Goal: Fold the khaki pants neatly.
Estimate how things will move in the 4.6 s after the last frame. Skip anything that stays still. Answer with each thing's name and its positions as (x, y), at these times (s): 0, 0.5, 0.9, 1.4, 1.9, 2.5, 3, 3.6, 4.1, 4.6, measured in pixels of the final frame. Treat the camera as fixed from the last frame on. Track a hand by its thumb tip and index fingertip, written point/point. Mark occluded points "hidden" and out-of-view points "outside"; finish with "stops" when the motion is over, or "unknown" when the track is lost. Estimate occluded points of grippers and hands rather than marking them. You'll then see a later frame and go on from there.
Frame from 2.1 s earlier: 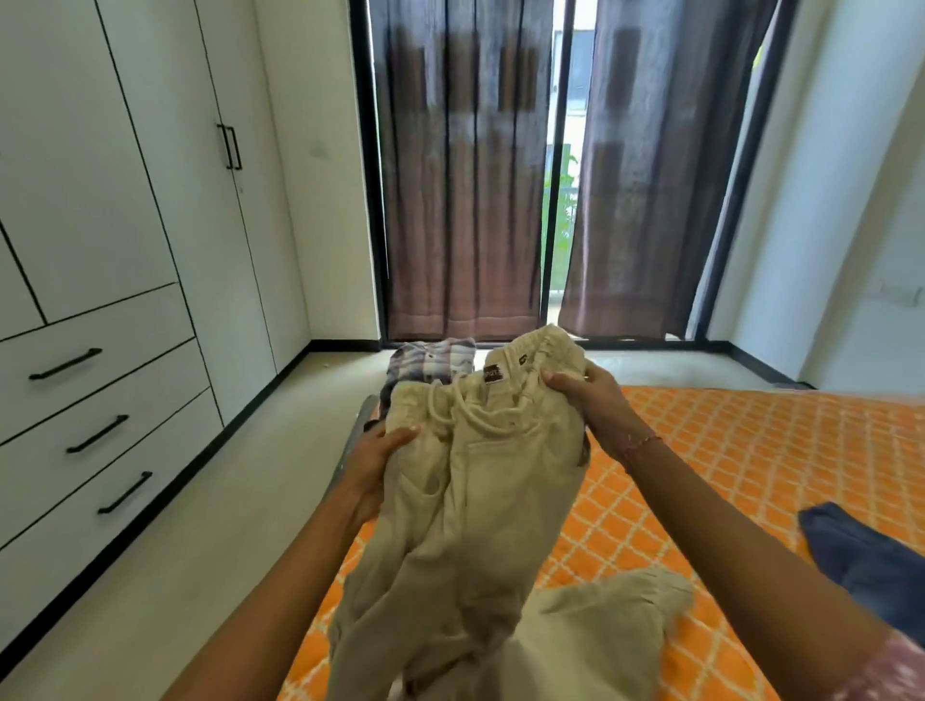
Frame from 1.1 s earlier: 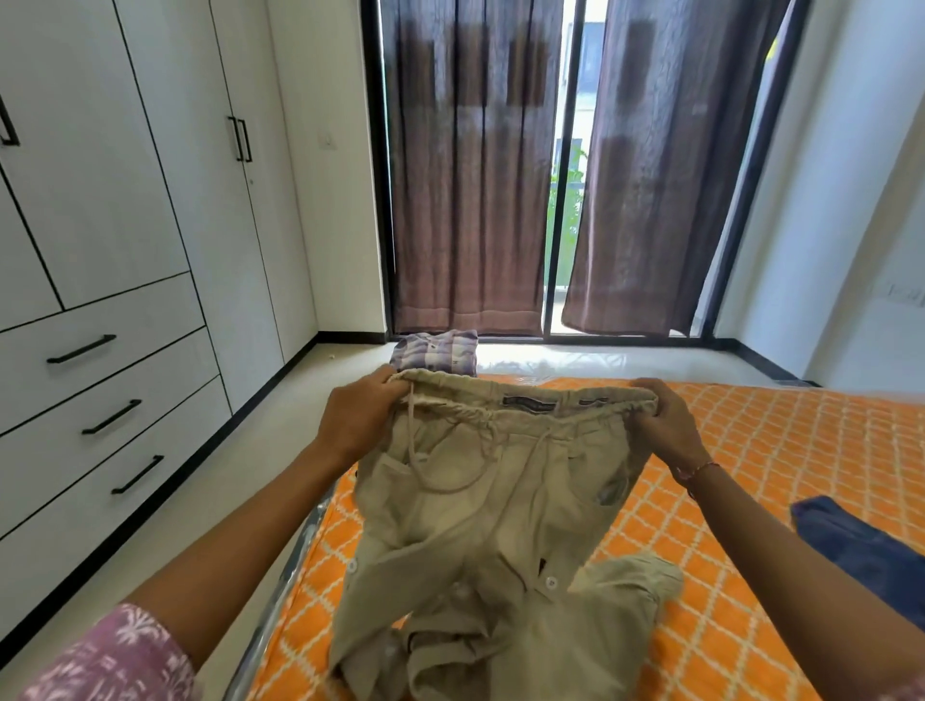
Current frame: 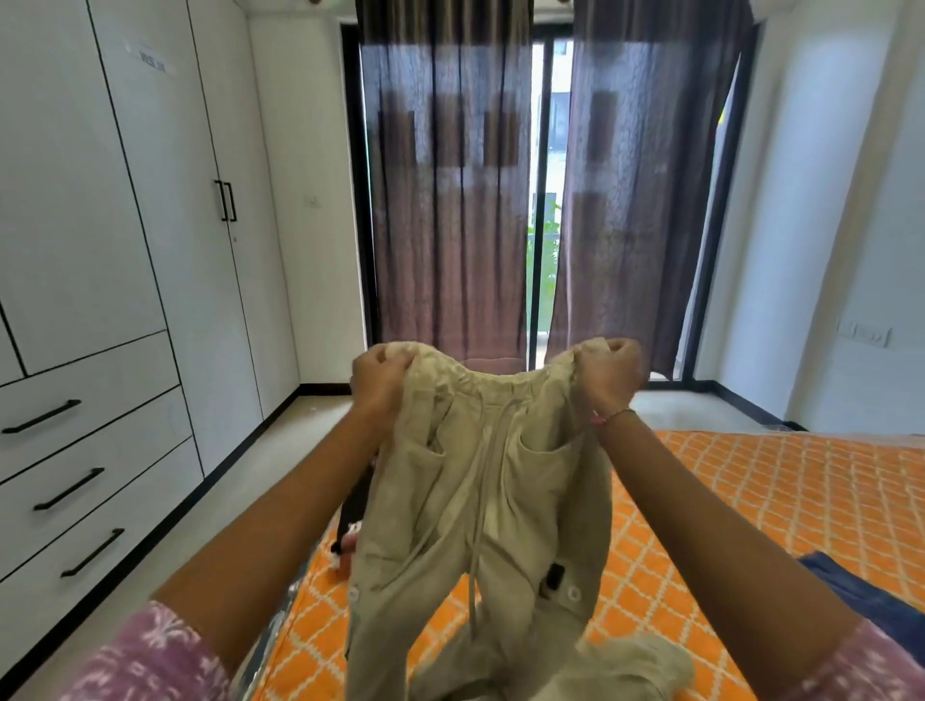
khaki pants: (484, 535) (490, 485) (511, 479) (540, 495) (473, 515) (471, 512) (499, 514) (518, 535) (483, 520) (479, 584)
left hand: (416, 351)/(416, 354) (491, 314)/(492, 307) (474, 358)/(475, 367) (512, 447)/(511, 441) (435, 368)/(454, 374) (407, 361)/(417, 363) (373, 367)/(414, 390) (465, 398)/(471, 398) (466, 367)/(459, 369) (429, 471)/(437, 478)
right hand: (591, 345)/(600, 346) (529, 329)/(521, 316) (556, 337)/(547, 346) (599, 326)/(591, 350) (575, 424)/(539, 444) (563, 437)/(548, 448) (582, 373)/(551, 389) (592, 410)/(585, 424) (594, 410)/(598, 428) (568, 441)/(566, 454)

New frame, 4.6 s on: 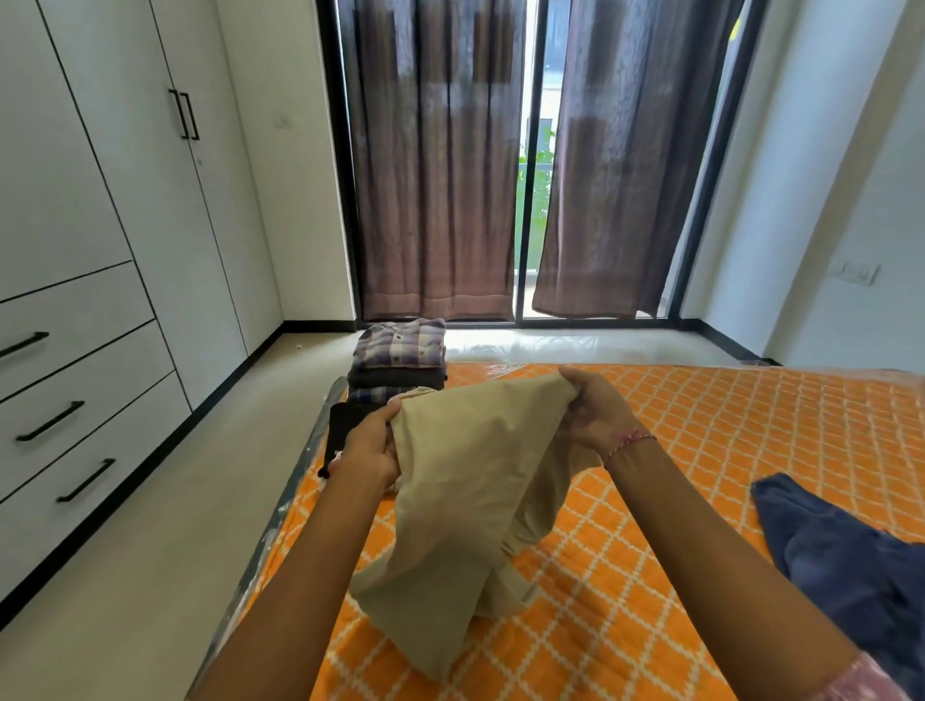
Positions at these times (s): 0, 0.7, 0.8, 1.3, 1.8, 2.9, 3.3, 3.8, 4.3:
khaki pants: (460, 506) (466, 511) (465, 488) (514, 390) (518, 403) (512, 420) (525, 413) (533, 424) (540, 443)
left hand: (410, 400)/(418, 408) (433, 387)/(446, 405) (432, 360)/(431, 373) (460, 223)/(462, 234) (492, 233)/(455, 229) (472, 262)/(476, 244) (480, 270)/(480, 259) (601, 332)/(557, 298) (536, 289)/(544, 283)
right hand: (551, 371)/(549, 383) (553, 371)/(543, 384) (563, 362)/(561, 372) (577, 234)/(598, 238) (605, 245)/(599, 230) (598, 279)/(591, 271) (610, 286)/(612, 288) (561, 272)/(566, 289) (590, 307)/(583, 277)

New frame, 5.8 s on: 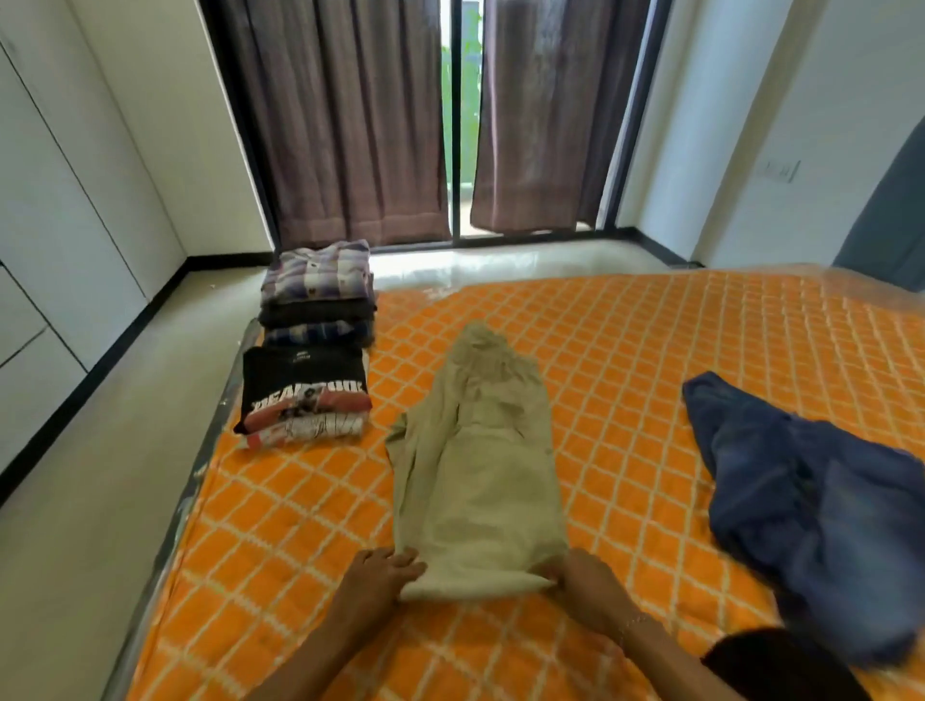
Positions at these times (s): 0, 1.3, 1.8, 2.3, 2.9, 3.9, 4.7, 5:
khaki pants: (480, 477) (481, 496) (496, 485) (481, 452) (466, 489) (476, 517) (474, 499) (474, 499)
left hand: (381, 650)/(413, 614) (450, 408)/(435, 405) (476, 398)/(476, 391) (432, 379)/(431, 380) (428, 398)/(418, 399) (459, 426)/(459, 403) (475, 527)/(460, 500) (471, 675)/(465, 584)
right hand: (538, 585)/(524, 576) (498, 406)/(498, 399) (532, 398)/(535, 402) (490, 367)/(486, 352) (476, 399)/(481, 402) (469, 419)/(472, 396) (480, 530)/(492, 506) (480, 621)/(502, 616)

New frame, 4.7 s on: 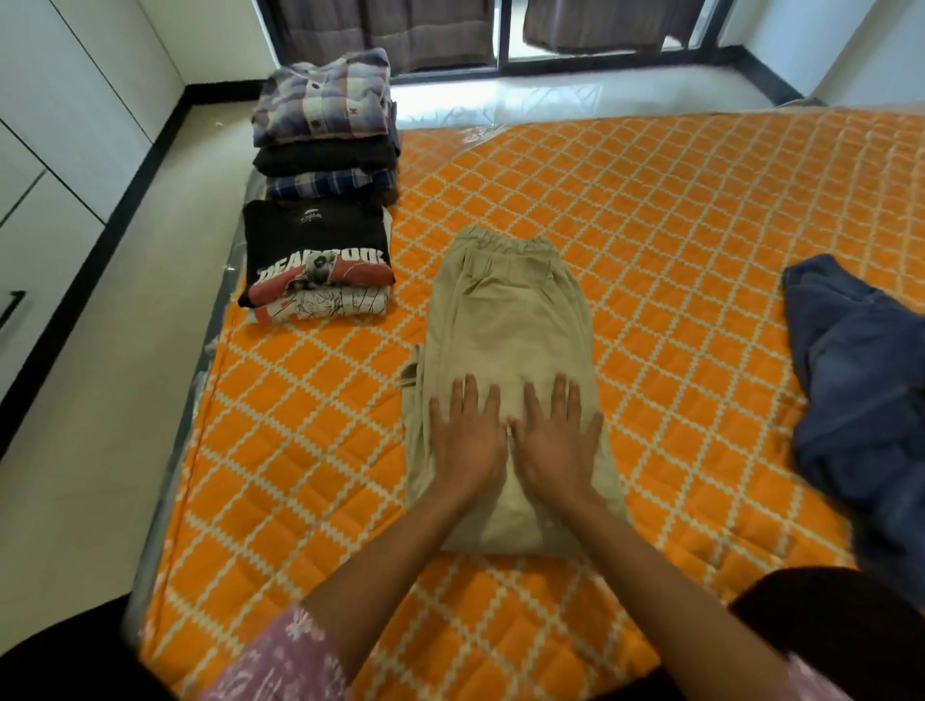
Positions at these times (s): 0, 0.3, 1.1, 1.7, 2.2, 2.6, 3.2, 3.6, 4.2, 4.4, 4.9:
khaki pants: (509, 383) (509, 383) (543, 432) (530, 400) (518, 411) stops
left hand: (511, 428)/(496, 393) (499, 574)/(496, 481) (484, 433)/(485, 405) (528, 356)/(502, 315) (454, 300)/(455, 307) (466, 301)/(478, 301) (452, 301)/(455, 307) (469, 277)/(458, 289) (475, 280)/(461, 291) (475, 280)/(469, 288) (472, 296)/(458, 332)
right hand: (516, 428)/(531, 401) (511, 521)/(534, 510) (692, 423)/(623, 427) (574, 347)/(600, 317) (598, 311)/(600, 332) (616, 300)/(615, 313) (614, 304)/(608, 308) (623, 307)/(606, 303) (628, 276)/(620, 305) (614, 295)/(613, 304) (614, 308)/(622, 355)

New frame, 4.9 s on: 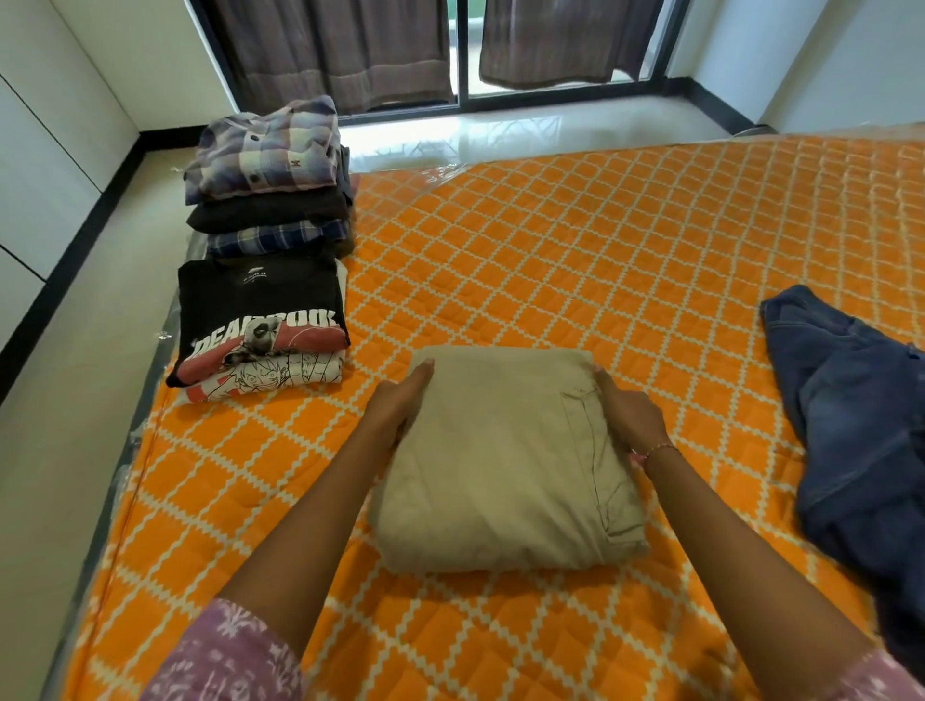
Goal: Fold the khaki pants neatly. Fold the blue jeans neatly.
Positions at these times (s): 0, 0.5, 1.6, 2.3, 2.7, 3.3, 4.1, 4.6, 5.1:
khaki pants: (506, 463) (496, 472) (244, 502) stops
blue jeans: (860, 441) (860, 441) (860, 441) (843, 446) (692, 425) (534, 482) (534, 487) (519, 459) (517, 448)
left hand: (435, 360)/(423, 397) (390, 464)/(385, 462) (465, 485)/(448, 430) (738, 472)/(710, 418) (656, 457)/(657, 439) (479, 633)/(471, 604) (416, 377)/(395, 384) (361, 335)/(366, 301) (254, 315)/(248, 331)
right hand: (590, 366)/(603, 416) (528, 461)/(533, 438) (618, 480)/(629, 430) (884, 483)/(881, 466) (699, 477)/(685, 463) (556, 418)/(604, 376) (588, 354)/(592, 373) (638, 382)/(615, 360) (788, 304)/(815, 319)

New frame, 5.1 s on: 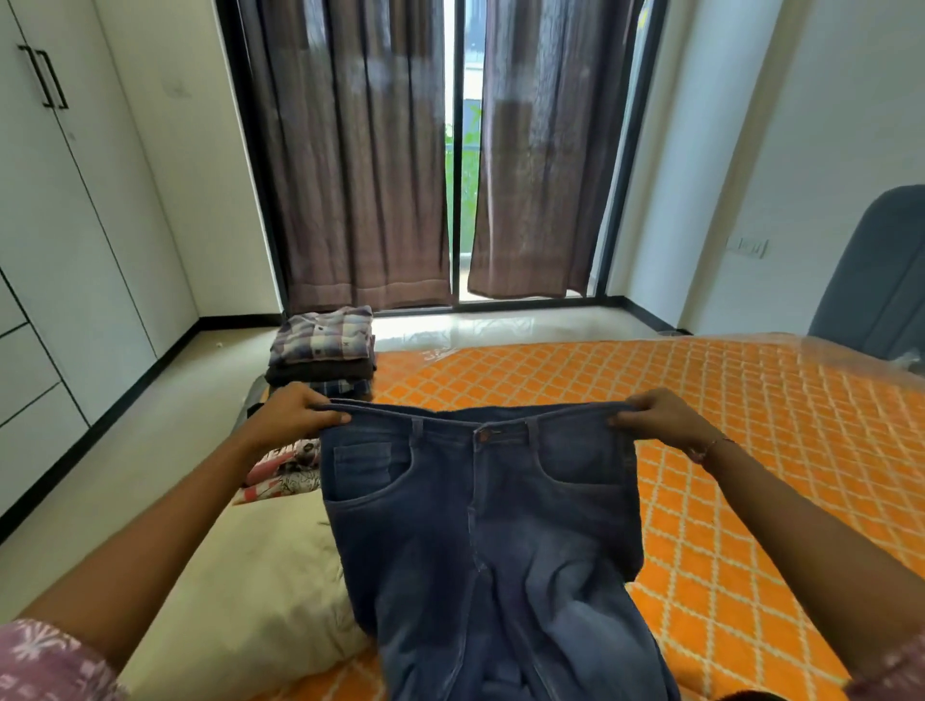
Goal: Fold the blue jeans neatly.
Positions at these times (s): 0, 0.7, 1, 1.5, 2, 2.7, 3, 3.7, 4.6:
blue jeans: (491, 556) (536, 489) (535, 483) (534, 442) (541, 413) (524, 344) (511, 370) (535, 290) (542, 360)
left hand: (347, 409)/(341, 418) (488, 271)/(483, 286) (524, 294)/(507, 281) (453, 295)/(470, 272) (489, 378)/(494, 368) (435, 255)/(430, 250) (433, 280)/(447, 276) (501, 156)/(500, 155) (498, 235)/(517, 249)
right hand: (611, 412)/(621, 417) (503, 302)/(516, 301) (507, 307)/(495, 290) (554, 340)/(539, 334) (589, 255)/(589, 287) (575, 259)/(557, 265) (553, 247)/(543, 255) (590, 139)/(583, 139) (602, 225)/(594, 238)

